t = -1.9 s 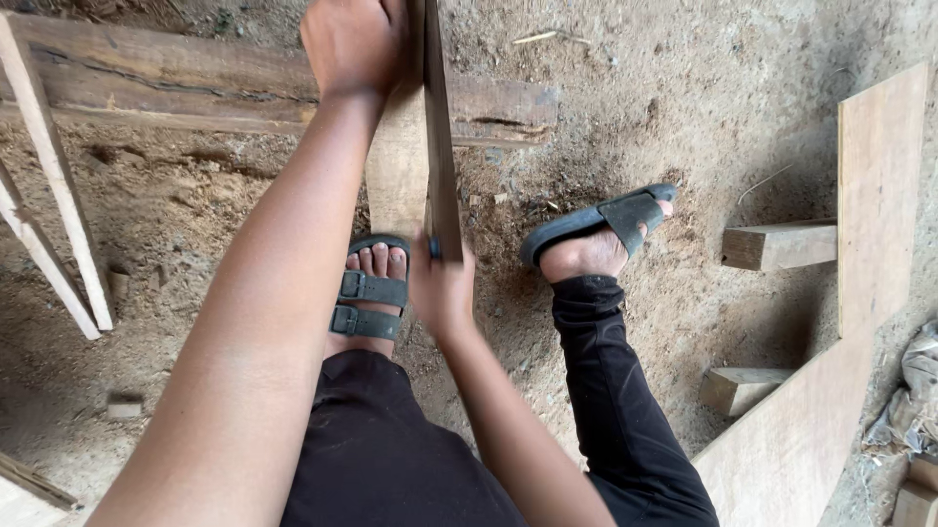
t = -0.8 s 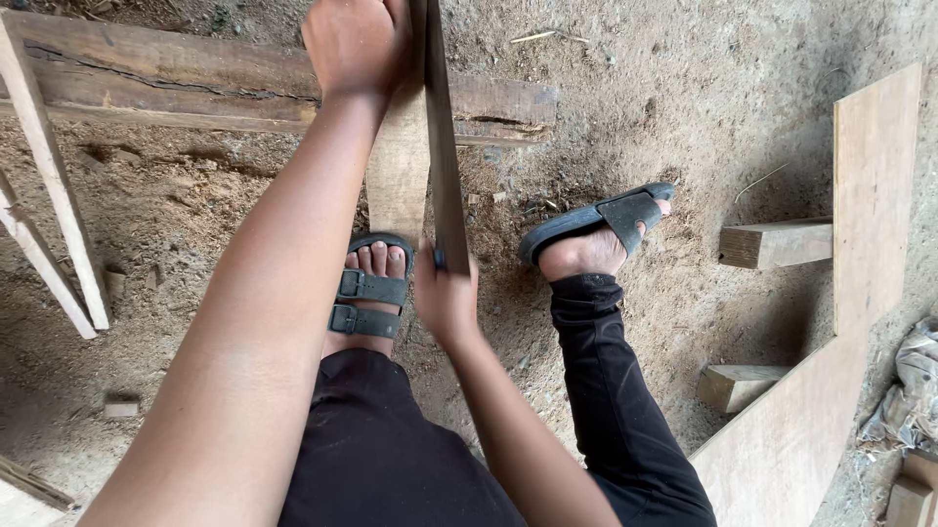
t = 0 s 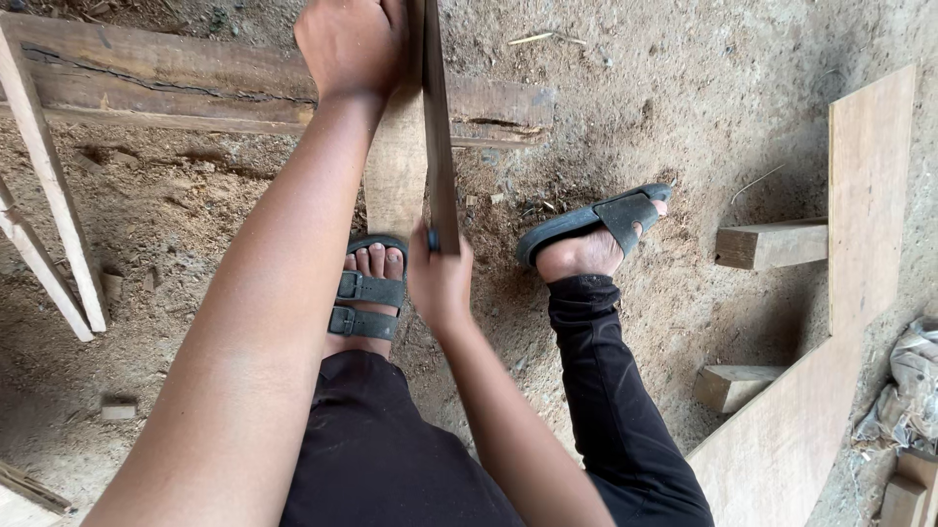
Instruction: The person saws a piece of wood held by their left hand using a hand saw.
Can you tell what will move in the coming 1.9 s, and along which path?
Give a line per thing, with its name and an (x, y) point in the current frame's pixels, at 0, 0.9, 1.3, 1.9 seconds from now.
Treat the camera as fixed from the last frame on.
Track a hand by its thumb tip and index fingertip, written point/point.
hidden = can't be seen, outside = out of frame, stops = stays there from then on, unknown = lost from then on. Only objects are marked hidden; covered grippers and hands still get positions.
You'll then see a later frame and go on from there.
hand saw: (438, 129) (439, 226) (432, 171) (430, 165)
right hand: (419, 232)/(417, 253) (420, 337)/(417, 348) (415, 278)/(412, 283) (410, 275)/(410, 289)

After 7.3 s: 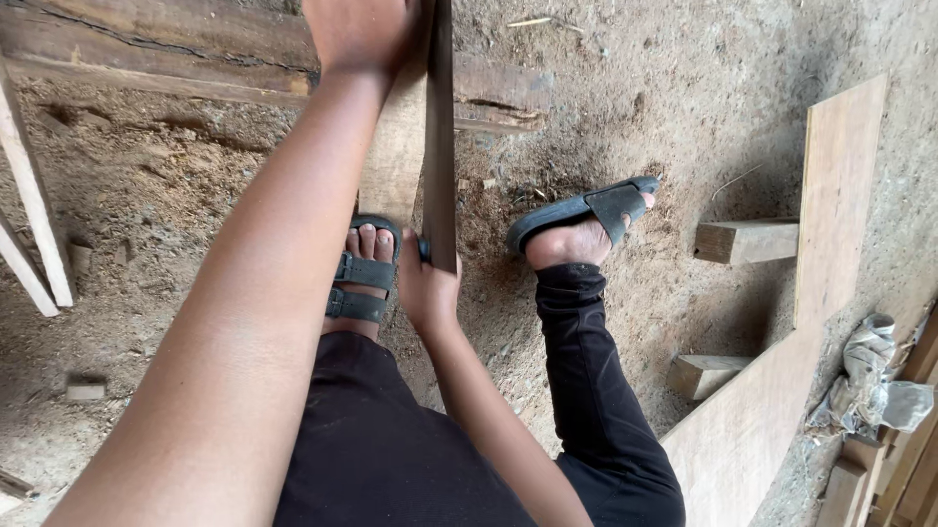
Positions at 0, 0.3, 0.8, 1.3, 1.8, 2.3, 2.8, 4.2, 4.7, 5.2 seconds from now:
hand saw: (440, 135) (434, 211) (430, 216) (432, 199) (426, 199) (430, 178) (433, 146) (433, 146) (428, 218) (425, 228)
right hand: (408, 243)/(405, 265) (410, 315)/(409, 331) (407, 318)/(407, 332) (407, 314)/(406, 329) (402, 313)/(401, 322) (403, 301)/(402, 315) (401, 277)/(398, 285) (408, 263)/(404, 281) (394, 304)/(391, 320) (396, 324)/(395, 341)

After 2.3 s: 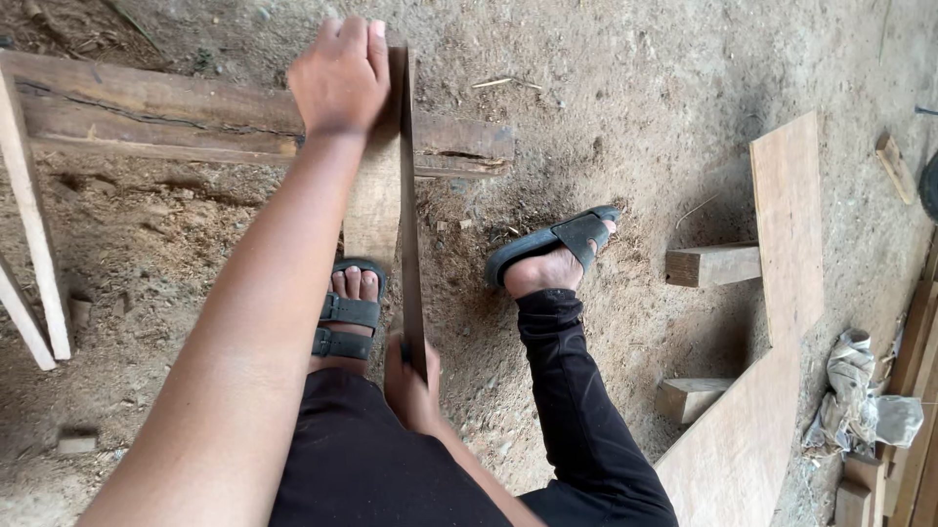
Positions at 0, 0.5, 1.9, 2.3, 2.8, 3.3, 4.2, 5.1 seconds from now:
hand saw: (409, 220) (410, 191) (409, 191) (410, 255) (408, 266) (413, 241) (414, 160) (408, 266)
left hand: (371, 25)/(361, 52) (368, 21)/(360, 51) (364, 18)/(360, 31) (358, 23)/(354, 37) (364, 24)/(355, 34) (367, 15)/(357, 38) (365, 16)/(364, 44) (368, 23)/(363, 35)
right hand: (392, 335)/(392, 349) (388, 313)/(386, 321) (394, 299)/(392, 317) (384, 338)/(382, 354) (387, 358)/(387, 375) (389, 331)/(385, 344) (391, 259)/(390, 280) (383, 337)/(384, 352)

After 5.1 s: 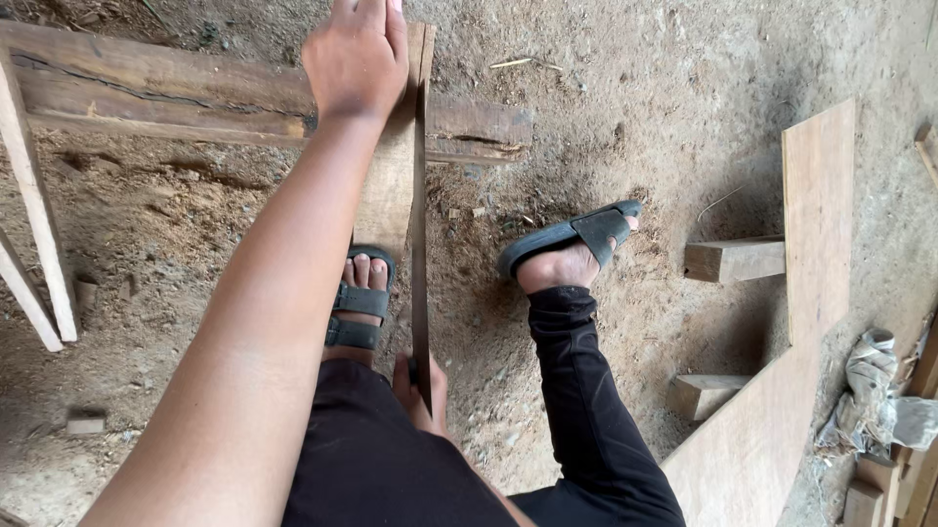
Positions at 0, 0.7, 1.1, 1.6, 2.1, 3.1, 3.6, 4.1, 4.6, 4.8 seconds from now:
hand saw: (419, 256) (423, 170) (419, 246) (416, 219) (416, 193) (433, 138) (420, 167) (418, 202) (419, 236) (425, 145)
right hand: (391, 328)/(392, 343) (399, 280)/(395, 300) (392, 347)/(390, 368) (391, 327)/(394, 350) (390, 310)/(389, 333) (407, 247)/(405, 261) (398, 273)/(398, 288) (397, 313)/(396, 329) (399, 343)/(400, 358) (400, 254)/(397, 271)

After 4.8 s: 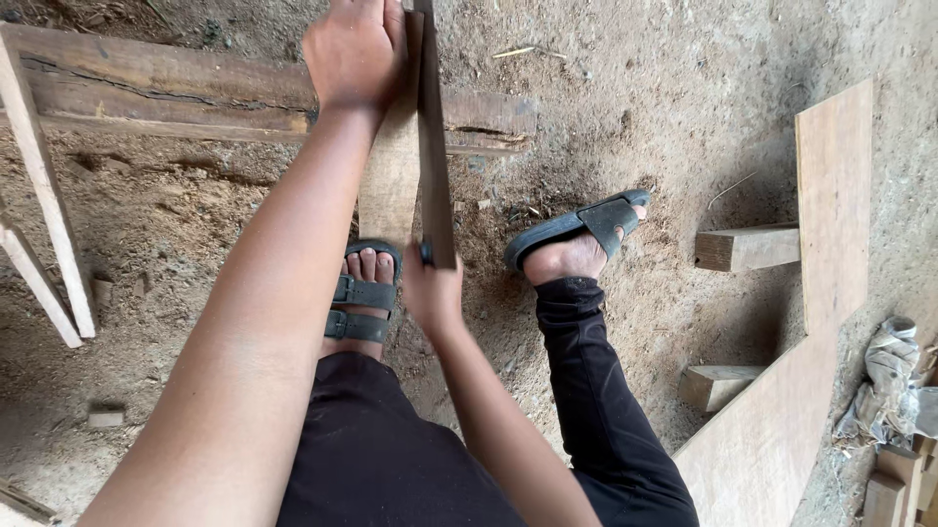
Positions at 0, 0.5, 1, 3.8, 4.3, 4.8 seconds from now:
hand saw: (434, 139) (432, 174) (429, 208) (429, 220) (439, 180) (440, 141)
left hand: outside/(383, 11) outside/(383, 29) stops
right hand: (411, 248)/(408, 265) (406, 282)/(408, 300) (409, 330)/(410, 349) (408, 333)/(409, 351) (411, 287)/(412, 303) (413, 235)/(411, 249)

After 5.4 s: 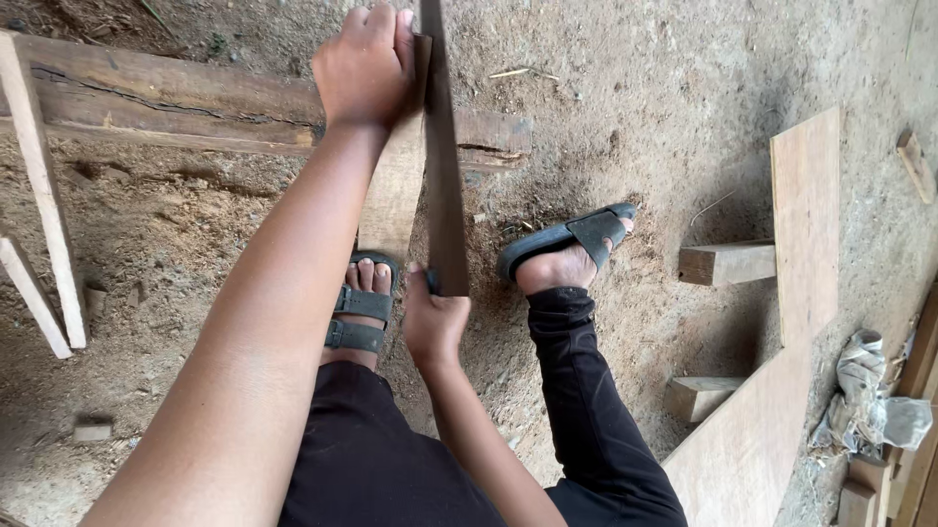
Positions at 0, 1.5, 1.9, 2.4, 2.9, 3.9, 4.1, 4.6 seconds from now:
hand saw: (443, 154) (458, 175) (451, 176) (444, 163) (432, 213) (430, 177) (425, 225) (436, 186)
right hand: (414, 266)/(414, 277) (432, 288)/(419, 296) (433, 287)/(420, 294) (425, 268)/(416, 276) (416, 327)/(408, 338) (410, 294)/(406, 315) (404, 346)/(405, 371) (410, 312)/(409, 325)

